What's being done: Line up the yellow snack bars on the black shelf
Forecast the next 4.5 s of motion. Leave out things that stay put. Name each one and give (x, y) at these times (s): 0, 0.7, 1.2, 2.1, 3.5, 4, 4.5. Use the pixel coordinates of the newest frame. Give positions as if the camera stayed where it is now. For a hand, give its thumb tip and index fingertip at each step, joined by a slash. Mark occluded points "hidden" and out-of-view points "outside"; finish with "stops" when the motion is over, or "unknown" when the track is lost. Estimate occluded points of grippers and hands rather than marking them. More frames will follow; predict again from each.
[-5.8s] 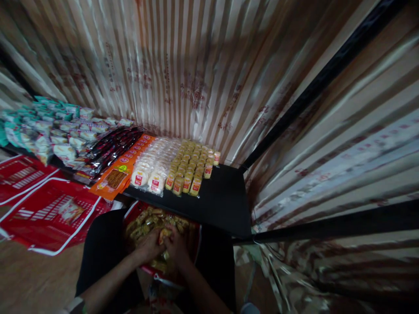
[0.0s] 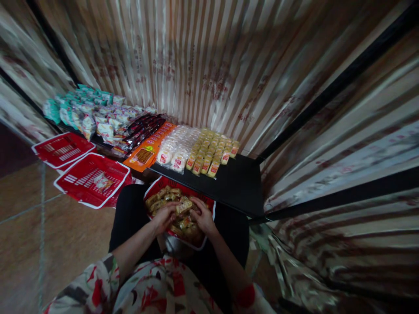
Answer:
yellow snack bar: (184, 207) (206, 199) (228, 190) (241, 177) (236, 152) stops
right hand: (192, 211)/(190, 200) (213, 206)/(212, 197) (235, 197)/(235, 189) (248, 183)/(251, 176) (239, 161)/(237, 155) (240, 161)/(238, 156) (241, 167)/(238, 162)

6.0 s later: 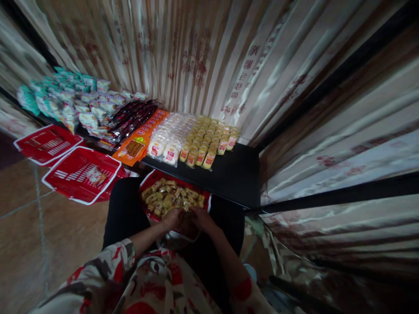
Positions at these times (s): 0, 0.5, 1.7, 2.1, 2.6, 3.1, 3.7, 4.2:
yellow snack bar: (185, 210) (187, 213) (214, 191) (227, 182) (237, 159) (234, 147) stops
right hand: (193, 219)/(187, 211) (194, 220)/(188, 216) (224, 194)/(220, 189) (230, 185)/(232, 173) (240, 162)/(239, 159) (236, 149)/(237, 147) (233, 149)/(234, 147) (233, 150)/(234, 147)

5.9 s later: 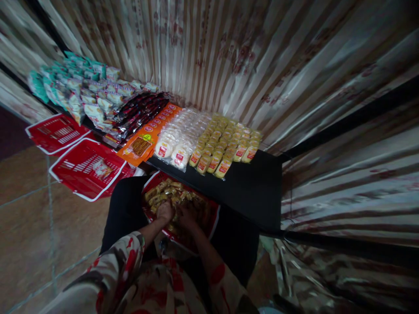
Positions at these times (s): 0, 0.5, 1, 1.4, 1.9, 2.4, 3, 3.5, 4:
yellow snack bar: hidden (179, 209) (189, 208) (211, 201) (238, 189) (244, 166) (238, 159) stops
left hand: (173, 208)/(173, 206) (171, 211)/(173, 210) (180, 207)/(182, 206) (213, 202)/(211, 199) (241, 189)/(242, 186) (249, 181)/(249, 170) (247, 172)/(246, 163) (251, 172)/(250, 164) (244, 176)/(244, 168)
right hand: (179, 214)/(174, 207) (187, 211)/(182, 203) (199, 214)/(195, 205) (221, 208)/(215, 204) (244, 199)/(245, 187) (245, 171)/(246, 166) (244, 165)/(244, 159) stops

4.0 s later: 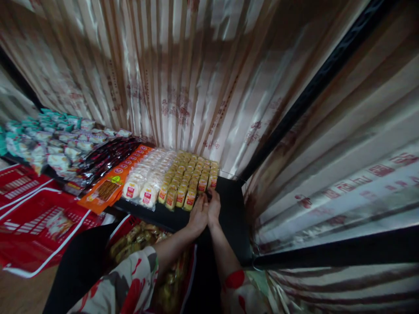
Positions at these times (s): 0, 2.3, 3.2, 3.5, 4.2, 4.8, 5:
yellow snack bar: hidden (181, 252) (173, 264) (176, 259) (194, 243) (203, 194) (202, 189)
right hand: (207, 196)/(208, 188) (182, 250)/(185, 249) (177, 269)/(182, 256) (177, 273)/(183, 260) (189, 252)/(190, 250) (206, 199)/(208, 198) (204, 196)/(206, 195)

